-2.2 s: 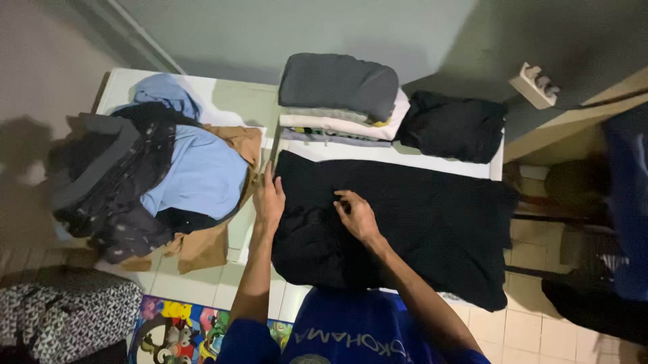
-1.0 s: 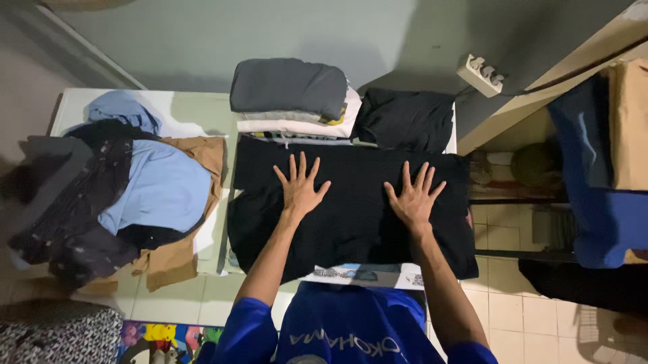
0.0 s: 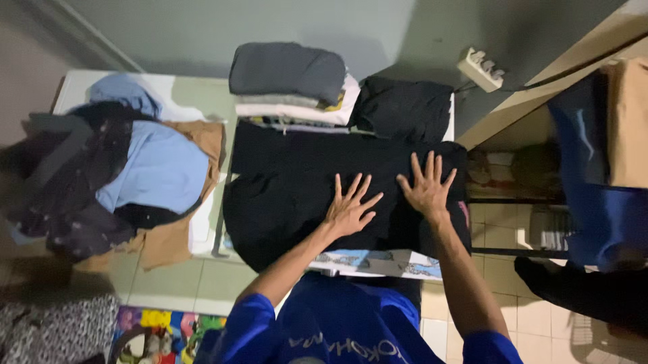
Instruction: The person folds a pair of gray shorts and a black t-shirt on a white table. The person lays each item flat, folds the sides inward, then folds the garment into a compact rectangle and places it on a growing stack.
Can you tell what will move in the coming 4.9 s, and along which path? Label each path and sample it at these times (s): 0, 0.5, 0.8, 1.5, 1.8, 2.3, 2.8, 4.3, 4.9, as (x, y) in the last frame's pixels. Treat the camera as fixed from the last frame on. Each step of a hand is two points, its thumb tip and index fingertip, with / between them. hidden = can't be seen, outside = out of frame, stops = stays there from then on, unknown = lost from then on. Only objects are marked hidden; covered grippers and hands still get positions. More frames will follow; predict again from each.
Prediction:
left hand: (375, 214)/(382, 194) (374, 217)/(376, 196) (373, 217)/(377, 195) (373, 216)/(376, 198) (372, 214)/(375, 200) (374, 213)/(375, 200) (373, 214)/(377, 195) (367, 235)/(371, 183) (362, 252)/(364, 225)
right hand: (398, 178)/(414, 154) (387, 183)/(400, 159) (391, 191)/(397, 170) (380, 186)/(380, 178) (379, 184)/(379, 179) (381, 180)/(381, 176) (384, 181)/(384, 173) (405, 224)/(409, 218) (404, 251)/(410, 236)

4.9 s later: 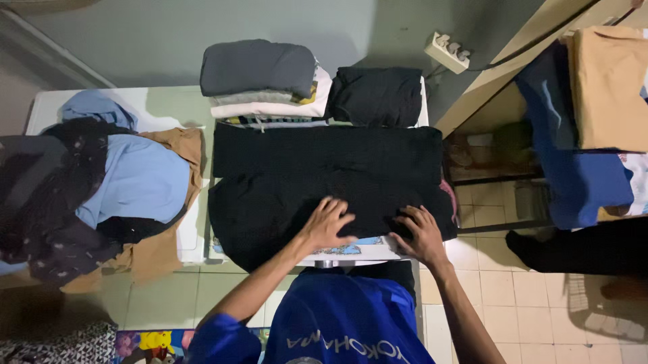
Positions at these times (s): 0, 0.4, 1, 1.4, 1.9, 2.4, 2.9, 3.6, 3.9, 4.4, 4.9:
black t-shirt: (329, 187) (329, 190) (324, 187) (325, 181) (323, 179) (327, 174) (331, 176) (331, 175) (335, 179) (327, 175) (319, 178)
left hand: (353, 239)/(353, 213) (308, 236)/(313, 230) (293, 220)/(292, 216) (300, 181)/(293, 174) (343, 200)/(345, 174) (345, 199)/(346, 174) (303, 220)/(307, 191) (303, 215)/(305, 190) (299, 233)/(288, 205) (270, 230)/(264, 216) (263, 221)/(261, 220)
right hand: (394, 233)/(398, 218) (419, 240)/(422, 231) (419, 238)/(423, 226) (439, 200)/(444, 188) (372, 203)/(380, 180) (383, 197)/(389, 173) (353, 215)/(343, 197) (349, 214)/(347, 200) (331, 214)/(325, 198) (281, 227)/(286, 216) (275, 244)/(270, 235)

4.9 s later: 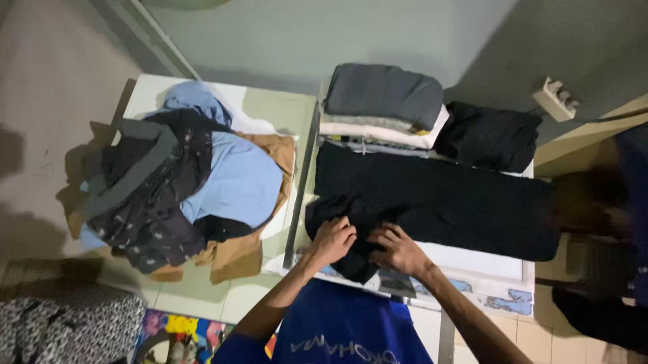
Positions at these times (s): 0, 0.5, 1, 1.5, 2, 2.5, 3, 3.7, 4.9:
black t-shirt: (427, 204) (437, 205) (436, 203) (437, 209) (434, 203) (439, 202) (440, 205) (444, 202) (430, 197)
left hand: (356, 235)/(353, 234) (352, 234)/(351, 227) (353, 222)/(354, 215) (363, 225)/(358, 215) (346, 195)/(349, 178) (359, 198)/(364, 186) (363, 166)/(361, 157) (351, 182)/(354, 168) (394, 204)/(391, 192)
right hand: (371, 262)/(370, 253) (368, 238)/(367, 232) (378, 260)/(373, 253) (377, 218)/(376, 212) (388, 198)/(391, 185) (389, 195)/(389, 189) (410, 176)/(414, 172) (403, 196)/(401, 193) (459, 216)/(464, 207)

